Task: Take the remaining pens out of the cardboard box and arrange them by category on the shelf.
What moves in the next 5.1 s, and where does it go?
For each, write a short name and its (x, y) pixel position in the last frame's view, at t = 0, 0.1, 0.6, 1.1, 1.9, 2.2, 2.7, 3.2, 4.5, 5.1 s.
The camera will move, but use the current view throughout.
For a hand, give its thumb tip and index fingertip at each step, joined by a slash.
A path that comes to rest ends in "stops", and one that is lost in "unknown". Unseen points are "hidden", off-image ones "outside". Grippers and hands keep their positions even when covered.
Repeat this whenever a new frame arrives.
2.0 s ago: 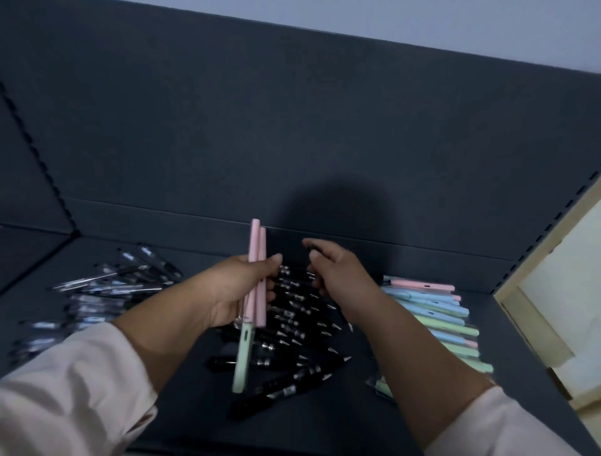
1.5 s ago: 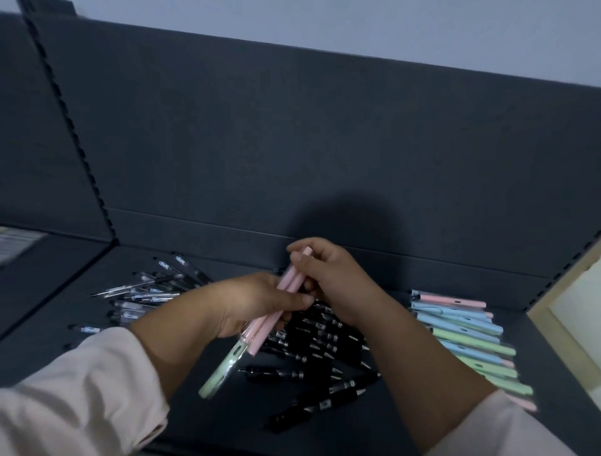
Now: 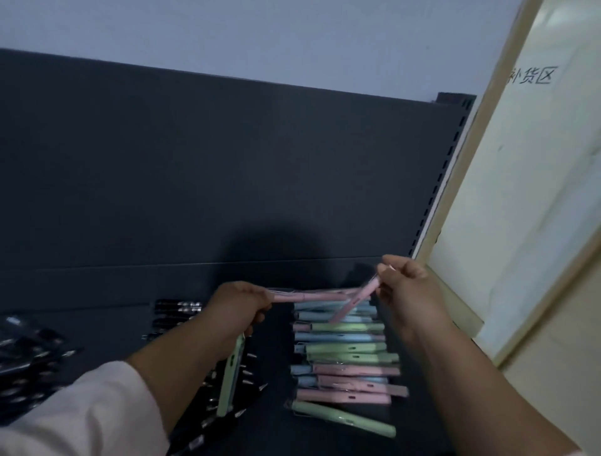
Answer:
pink pen: (357, 299) (371, 301) hidden hidden hidden hidden hidden hidden hidden hidden
pink pen: (308, 296) (327, 301) hidden hidden hidden hidden hidden hidden hidden hidden
light green pen: (230, 374) (251, 376) (265, 362) (286, 321) (323, 318) hidden hidden hidden hidden hidden
left hand: (270, 295)/(272, 296) (291, 300)/(289, 300) (278, 306)/(285, 303) (273, 271)/(287, 270) (268, 324)/(270, 313) (161, 347)/(166, 312) unknown
right hand: (378, 265)/(377, 260) (385, 265)/(384, 258) (322, 313)/(314, 293) (277, 319)/(282, 305) (335, 307)/(317, 289) (224, 306)/(211, 285) unknown

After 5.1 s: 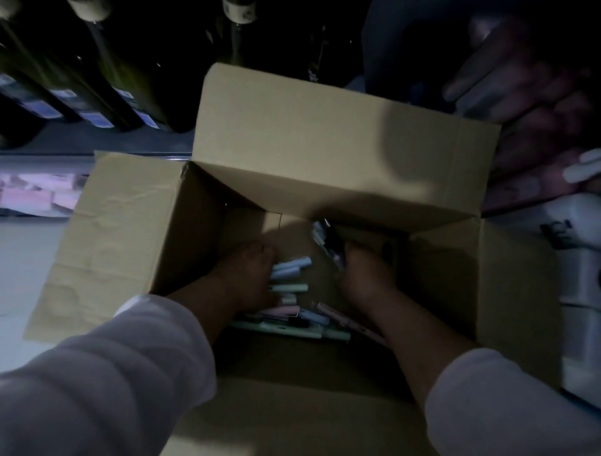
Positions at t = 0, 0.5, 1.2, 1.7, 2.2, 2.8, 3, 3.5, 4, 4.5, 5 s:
bunch of pastel pens: (285, 275) (288, 273) (296, 249) hidden hidden hidden hidden hidden hidden hidden hidden
bunch of black and mixed pens: (332, 246) (336, 243) (438, 239) hidden hidden hidden hidden hidden hidden hidden hidden
light green pen: hidden (328, 239) (433, 202) hidden hidden hidden hidden hidden hidden hidden hidden
left hand: (283, 295)/(275, 260) (285, 284)/(277, 267) (327, 253)/(332, 247) unknown
right hand: (338, 262)/(341, 253) (333, 266)/(327, 250) (384, 231)/(392, 202) unknown

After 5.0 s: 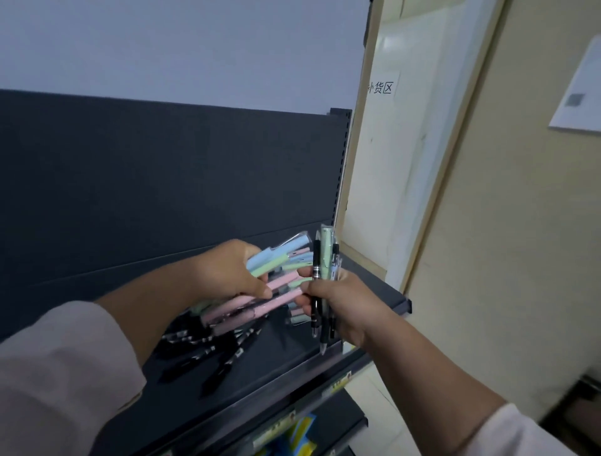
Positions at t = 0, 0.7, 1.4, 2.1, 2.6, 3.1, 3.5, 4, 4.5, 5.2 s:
bunch of pastel pens: (254, 275) (293, 227) (301, 230) (299, 235) (311, 218) (313, 230) (312, 234) (317, 229) (321, 227) (328, 233)
bunch of black and mixed pens: (325, 287) (352, 244) (320, 230) (304, 226) (321, 236) (319, 240) (309, 222) (313, 227) (329, 240) (321, 238)
light green pen: (326, 264) (353, 231) (315, 220) (301, 215) (317, 222) (312, 234) (303, 209) (307, 215) (322, 227) (312, 227)
left hand: (272, 295)/(263, 282) (293, 231)/(287, 236) (283, 231)/(286, 242) (289, 234)/(287, 240) (284, 216)/(288, 217) (286, 226)/(293, 237) (300, 236)/(301, 248) (305, 253)/(298, 252) (284, 241)/(282, 241) (291, 225)/(286, 224)
right hand: (300, 286)/(296, 276) (338, 245)/(336, 243) (309, 236)/(310, 232) (289, 228)/(285, 224) (305, 235)/(303, 234) (313, 247)/(317, 246) (295, 225)/(291, 219) (301, 231)/(302, 229) (316, 239)/(319, 237) (311, 239)/(308, 238)

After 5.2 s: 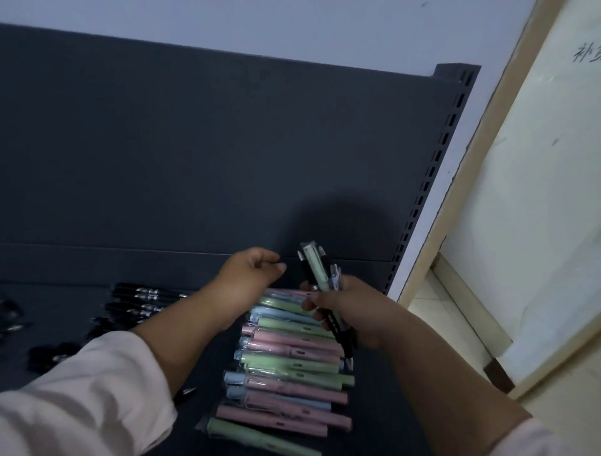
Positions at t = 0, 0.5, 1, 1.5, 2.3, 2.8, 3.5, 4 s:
bunch of black and mixed pens: (328, 301) (298, 310) (335, 303) (351, 323) (115, 327) outside outside outside
light green pen: (320, 275) (279, 287) (260, 285) (297, 311) hidden hidden hidden hidden
clear gel pen with black grip: hidden hidden (343, 292) (364, 326) (208, 344) outside hidden hidden
left hand: (284, 262)/(282, 256) (274, 268)/(273, 266) (219, 267)/(210, 275) (282, 316)/(269, 309) (112, 294)/(117, 295) outside outside outside
right hand: (308, 297)/(303, 292) (276, 316)/(267, 310) (313, 295)/(315, 293) (329, 314)/(318, 305) (163, 325)/(159, 341) outside outside outside

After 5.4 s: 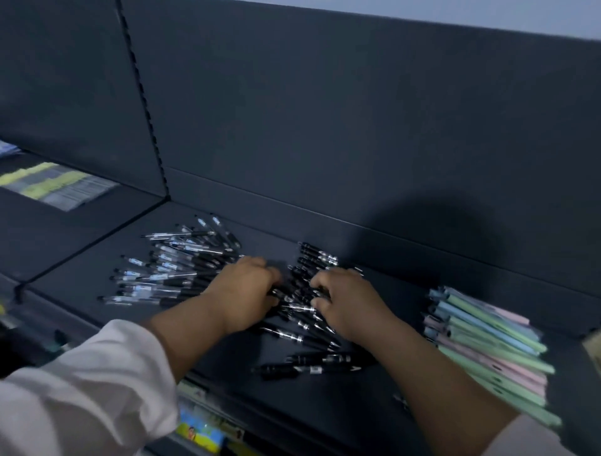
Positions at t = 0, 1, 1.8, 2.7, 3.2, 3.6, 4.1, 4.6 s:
left hand: (281, 295)/(285, 277) outside outside outside outside outside outside outside
right hand: (311, 296)/(307, 281) outside outside outside outside outside outside outside

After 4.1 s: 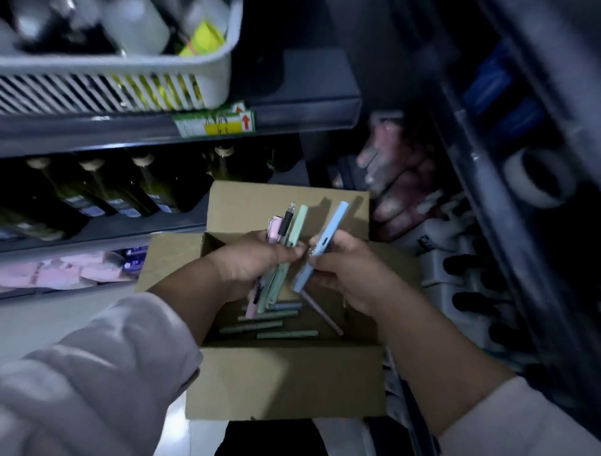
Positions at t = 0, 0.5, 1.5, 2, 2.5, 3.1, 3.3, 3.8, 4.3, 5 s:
bunch of green and mixed pens: (279, 259) (432, 287) hidden hidden hidden hidden hidden hidden hidden hidden
light blue pen: (320, 246) (513, 314) hidden hidden hidden hidden hidden hidden hidden hidden
pink pen: (263, 266) (409, 258) hidden hidden hidden hidden hidden hidden hidden hidden
clear gel pen with black grip: (277, 244) (426, 257) hidden hidden hidden hidden hidden hidden hidden hidden
left hand: (307, 252)/(309, 248) (484, 294)/(480, 277) unknown
right hand: (307, 260)/(307, 246) (506, 298)/(505, 254) unknown

